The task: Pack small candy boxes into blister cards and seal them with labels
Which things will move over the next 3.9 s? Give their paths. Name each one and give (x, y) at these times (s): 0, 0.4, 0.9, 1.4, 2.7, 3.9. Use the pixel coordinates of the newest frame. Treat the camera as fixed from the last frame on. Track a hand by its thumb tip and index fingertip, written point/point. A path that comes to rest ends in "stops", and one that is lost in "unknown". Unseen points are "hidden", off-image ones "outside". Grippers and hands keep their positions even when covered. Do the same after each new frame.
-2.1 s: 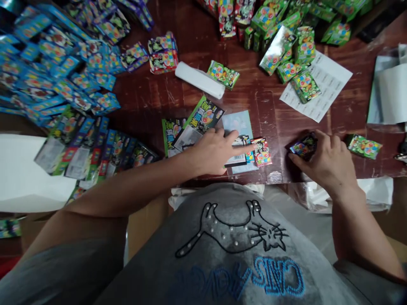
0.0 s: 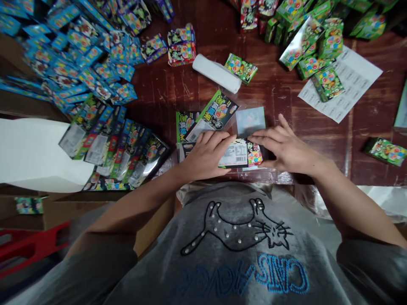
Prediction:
green and black blister card: (219, 153) (226, 150) (238, 145) (238, 154) (222, 150) (235, 145)
green candy box: (387, 152) (387, 152) (387, 152) hidden (253, 145) hidden
left hand: (229, 166)/(235, 137) (236, 166)/(240, 132) (243, 158)/(245, 123) (239, 168)/(247, 135) (230, 163)/(232, 130) (227, 119)/(226, 105)
right hand: (262, 162)/(249, 138) (264, 167)/(258, 133) (297, 153)/(312, 118) unknown

